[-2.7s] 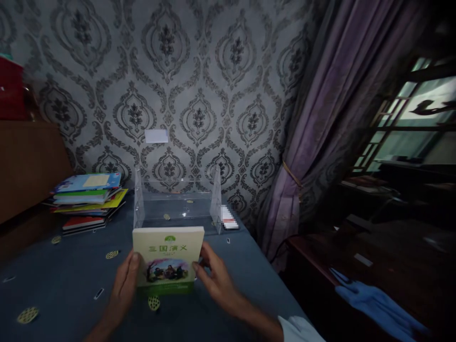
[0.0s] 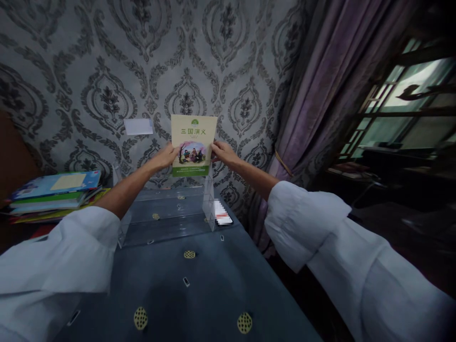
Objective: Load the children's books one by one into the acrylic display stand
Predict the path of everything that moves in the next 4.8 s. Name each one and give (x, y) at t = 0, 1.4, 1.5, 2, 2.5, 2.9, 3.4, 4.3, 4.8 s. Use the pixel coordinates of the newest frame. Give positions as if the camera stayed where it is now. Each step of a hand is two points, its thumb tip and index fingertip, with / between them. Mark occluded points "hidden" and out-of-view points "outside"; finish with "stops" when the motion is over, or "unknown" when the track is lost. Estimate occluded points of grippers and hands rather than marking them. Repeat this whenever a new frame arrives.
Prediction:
blue children's book: (61, 182) (61, 182) (56, 184) (42, 224) (67, 312) (80, 320) (180, 310) (199, 294) (195, 299)
left hand: (184, 146)/(186, 143) (87, 189)/(82, 187) (79, 192)/(79, 190) (21, 269)/(49, 246) outside/(12, 315) outside/(59, 301) (155, 312)/(160, 274) (170, 292)/(175, 261) (171, 275)/(172, 261)
right hand: (210, 145)/(207, 149) (186, 264)/(182, 263) (187, 263)/(182, 262) (186, 267)/(181, 266) (185, 272)/(179, 271) (199, 270)/(191, 264) (204, 266)/(195, 257) (211, 274)/(202, 261) (199, 275)/(191, 268)

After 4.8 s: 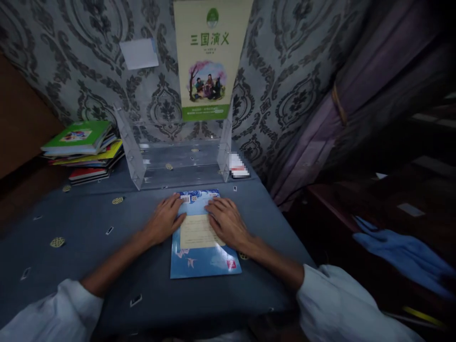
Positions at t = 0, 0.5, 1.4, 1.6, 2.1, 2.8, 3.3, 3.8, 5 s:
left hand: (183, 214)/(185, 203) (184, 210)/(185, 200) (186, 212)/(187, 196) (187, 210)/(193, 195) (187, 208)/(191, 195) (204, 214)/(207, 196) (219, 223)/(227, 211) (228, 283)/(248, 271) (205, 225)/(216, 219)
right hand: (209, 215)/(202, 210) (187, 208)/(181, 195) (217, 201)/(209, 191) (216, 201)/(208, 191) (215, 202)/(208, 195) (221, 189)/(212, 184) (220, 191)/(211, 186) (217, 193)/(210, 187) (213, 206)/(207, 198)

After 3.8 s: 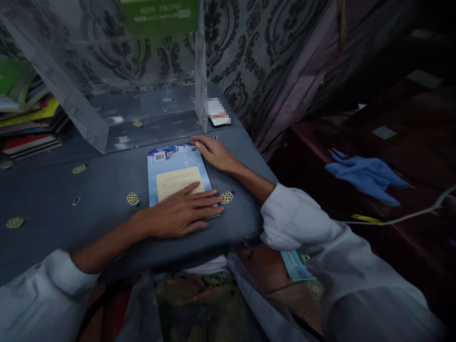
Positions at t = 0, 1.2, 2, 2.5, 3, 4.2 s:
left hand: (208, 224)/(227, 211) (182, 177)/(195, 171) (138, 172)/(153, 165) (137, 213)/(157, 204) (145, 222)/(168, 212) (197, 205)/(217, 197)
right hand: (193, 142)/(187, 138) (192, 159)/(185, 152) (192, 159)/(185, 151) (191, 159)/(186, 151) (192, 158)/(186, 151) (180, 162)/(172, 160)

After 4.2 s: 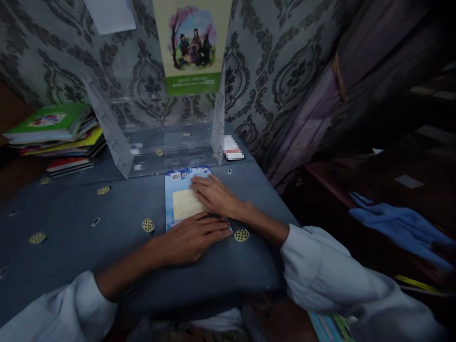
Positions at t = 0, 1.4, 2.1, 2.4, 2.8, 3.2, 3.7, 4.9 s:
left hand: (211, 241)/(232, 235) (207, 229)/(219, 213) (184, 218)/(192, 191) (202, 207)/(205, 182) (216, 224)/(223, 199) (219, 256)/(236, 233) (194, 204)/(201, 191) (172, 187)/(178, 178)
right hand: (195, 193)/(187, 189) (202, 182)/(198, 171) (202, 182)/(199, 171) (205, 173)/(198, 167) (203, 173)/(198, 166) (200, 179)/(197, 168) (201, 185)/(198, 172) (196, 244)/(196, 212)

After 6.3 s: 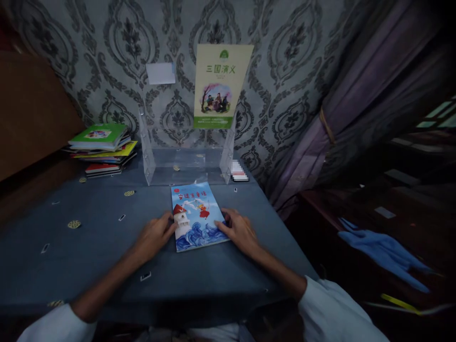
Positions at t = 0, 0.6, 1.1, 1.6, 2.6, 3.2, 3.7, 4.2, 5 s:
left hand: (175, 222)/(175, 223) (178, 214)/(177, 209) (177, 208)/(179, 205) (178, 195)/(180, 192) (179, 195)/(182, 186) (188, 197)/(190, 187) (207, 196)/(208, 186) (215, 208)/(220, 200) (222, 242)/(233, 236)
right hand: (216, 220)/(217, 213) (211, 245)/(212, 219) (211, 242)/(212, 218) (209, 233)/(212, 219) (208, 192)/(203, 186) (213, 183)/(207, 180) (213, 180)/(207, 178) (213, 180)/(206, 178) (210, 187)/(204, 182)

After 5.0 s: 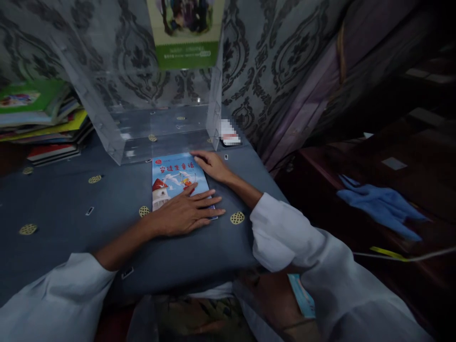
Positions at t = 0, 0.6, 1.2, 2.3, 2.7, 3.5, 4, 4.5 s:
blue children's book: (182, 190) (182, 190) (182, 190) (172, 202) (157, 206) stops
left hand: (211, 223)/(224, 213) (215, 233)/(230, 224) (154, 159)/(164, 161) (172, 172)/(174, 170) (192, 196)/(184, 174) (189, 186)/(185, 180) (189, 186)/(186, 180) (191, 190)/(186, 177)
right hand: (194, 158)/(187, 154) (192, 173)/(187, 165) (158, 189)/(150, 182) (184, 234)/(182, 212) (184, 204)/(181, 213) (210, 156)/(200, 157) (209, 159)/(198, 157) (200, 170)/(195, 173)

